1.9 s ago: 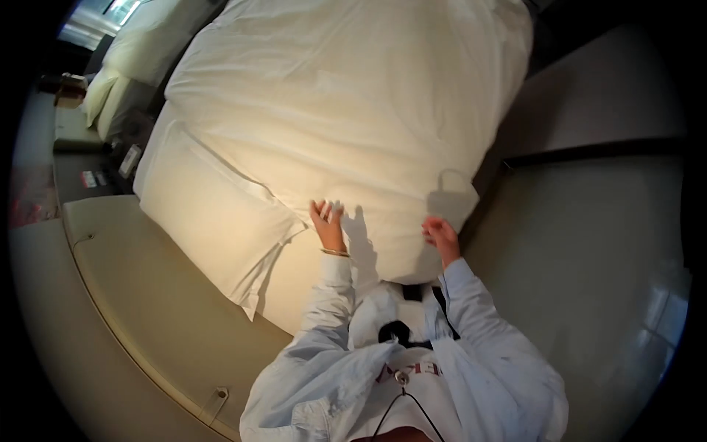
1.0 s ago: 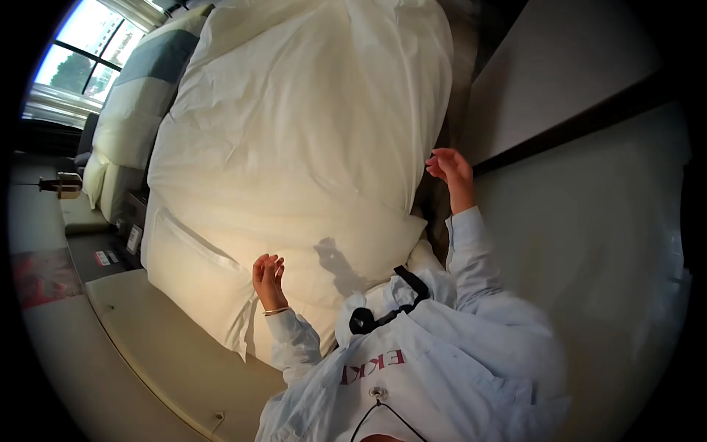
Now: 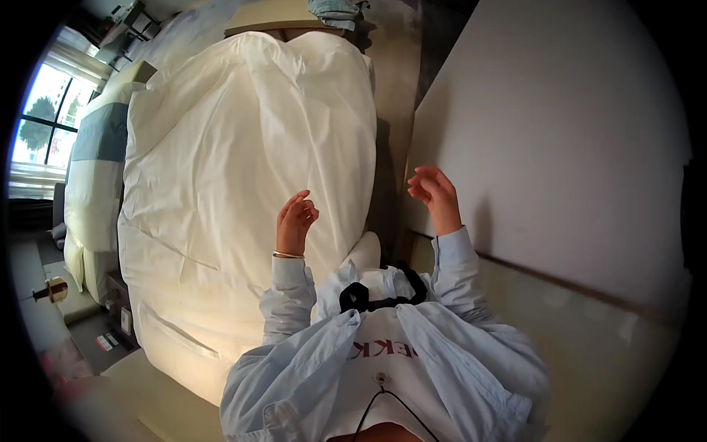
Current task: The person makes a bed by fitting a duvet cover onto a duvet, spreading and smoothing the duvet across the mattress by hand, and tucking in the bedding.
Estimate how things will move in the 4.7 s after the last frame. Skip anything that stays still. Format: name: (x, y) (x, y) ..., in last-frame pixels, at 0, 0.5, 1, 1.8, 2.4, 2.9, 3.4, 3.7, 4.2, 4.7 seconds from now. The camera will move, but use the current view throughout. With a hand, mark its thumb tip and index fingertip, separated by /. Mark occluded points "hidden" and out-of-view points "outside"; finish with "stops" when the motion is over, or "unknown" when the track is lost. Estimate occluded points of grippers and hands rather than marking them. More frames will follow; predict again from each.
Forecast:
left hand: (300, 199)/(306, 195) (275, 80)/(279, 86) (278, 32)/(280, 39) outside outside outside outside outside (160, 2)/(160, 5) (118, 53)/(118, 55)
right hand: (426, 179)/(418, 172) (437, 68)/(434, 64) (386, 7)/(383, 6) outside outside outside outside outside outside (118, 47)/(118, 49)

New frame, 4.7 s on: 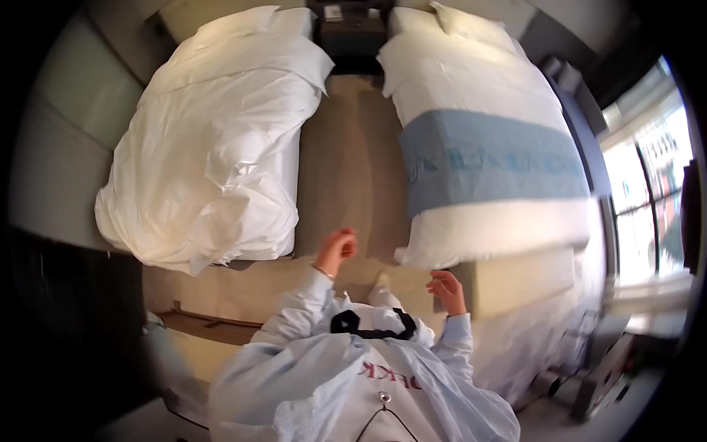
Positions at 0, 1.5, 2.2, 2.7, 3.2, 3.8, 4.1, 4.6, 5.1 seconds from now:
white duvet: (210, 149) (210, 149) (253, 62) (261, 46) (273, 65) (276, 59) (274, 50) (278, 67) (275, 70)
left hand: (349, 236)/(352, 233) (308, 69)/(296, 79) (312, 53)/(308, 57) (318, 27)/(313, 31) (327, 30)/(322, 37) (335, 27)/(333, 34) (333, 17)/(329, 25) (337, 43)/(336, 50) (341, 44)/(341, 50)
right hand: (438, 283)/(434, 275) (317, 23)/(316, 26) (309, 33)/(308, 36) (318, 23)/(317, 26) (336, 50)/(337, 57) (333, 34)/(331, 38) (329, 35)/(326, 39) (347, 34)/(348, 35) (357, 27)/(357, 32)

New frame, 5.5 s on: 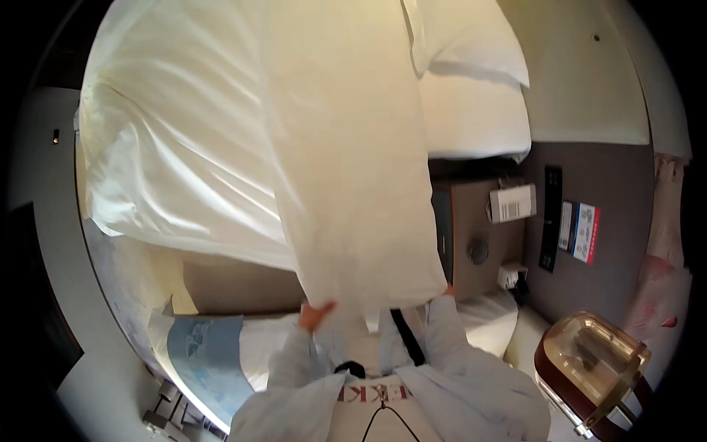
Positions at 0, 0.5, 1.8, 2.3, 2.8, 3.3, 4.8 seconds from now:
white duvet: (260, 133) (253, 138) (260, 72) (260, 72) (260, 72) (88, 158) (104, 162)
left hand: (337, 305)/(329, 297) (318, 302)/(314, 299) (259, 304)/(260, 319) (191, 312)/(197, 322) (130, 307)/(133, 316) (92, 273)/(94, 281) (82, 260)/(82, 264)
right hand: (449, 268)/(439, 264) (445, 265)/(439, 256) (341, 217)/(340, 201) (191, 182)/(193, 173) (114, 252)/(120, 242) (96, 217)/(108, 212) (104, 267)/(106, 268)

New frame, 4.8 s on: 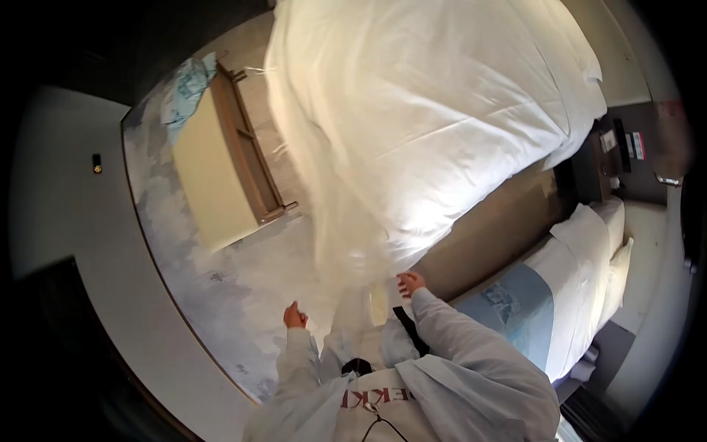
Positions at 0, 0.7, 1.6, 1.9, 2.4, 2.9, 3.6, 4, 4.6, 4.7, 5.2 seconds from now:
white duvet: (425, 105) (439, 50) (439, 50) (439, 50) outside outside outside outside outside outside outside
left hand: (294, 301)/(294, 309) (296, 229)/(293, 239) (165, 44)/(154, 53) (174, 4)/(166, 9) outside outside outside outside outside outside outside
right hand: (401, 274)/(399, 274) (369, 168)/(362, 167) outside outside outside outside outside outside outside outside (261, 27)/(266, 28)

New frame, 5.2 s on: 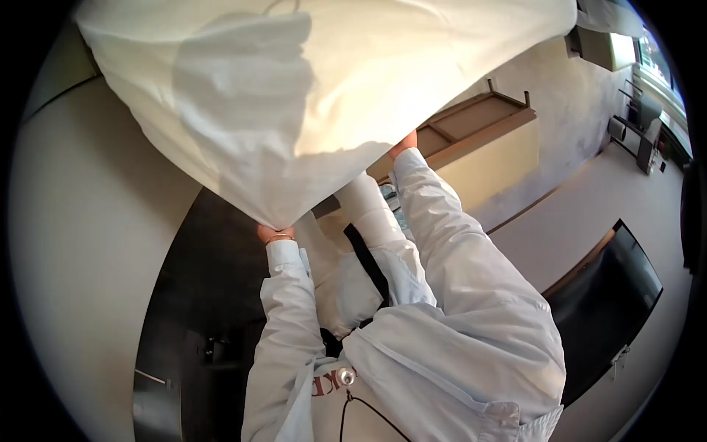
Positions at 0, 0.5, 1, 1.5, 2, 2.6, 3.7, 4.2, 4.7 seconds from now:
white duvet: (320, 66) (329, 7) outside (309, 22) (284, 50) (261, 71) outside outside outside
left hand: (262, 209)/(267, 199) (259, 205)/(271, 190) (266, 223)/(277, 213) (255, 224)/(262, 208) (217, 205)/(219, 206) (201, 189)/(204, 189) (239, 184)/(232, 181) (320, 75)/(320, 61) (529, 30)/(530, 25)
right hand: (407, 114)/(395, 107) (465, 135)/(454, 118) (459, 149)/(455, 147) (318, 174)/(306, 173) (325, 187)/(331, 176) (267, 197)/(270, 191) (290, 248)/(287, 235) (511, 193)/(509, 173) (560, 164)/(558, 154)

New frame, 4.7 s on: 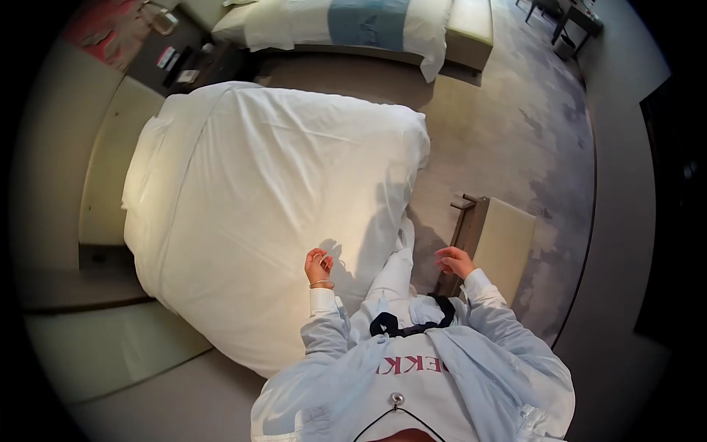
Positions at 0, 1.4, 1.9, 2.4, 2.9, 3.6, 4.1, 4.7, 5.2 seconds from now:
white duvet: (276, 210) (321, 105) (316, 123) (323, 120) (283, 220) (283, 220) (283, 220) (298, 216) (307, 176)
left hand: (319, 253)/(318, 250) (385, 103)/(385, 104) (402, 135)/(403, 135) (411, 129)/(412, 130) (400, 104)/(400, 105) (387, 90)/(387, 90) (327, 81)/(331, 82) (319, 135)/(319, 134) (332, 132)/(332, 132)
right hand: (445, 257)/(440, 252) (408, 81)/(414, 84) (407, 91)/(412, 97) (423, 94)/(427, 94) (426, 86)/(432, 82) (392, 62)/(396, 60) (341, 39)/(345, 37) (285, 113)/(290, 118) (280, 111)/(285, 115)

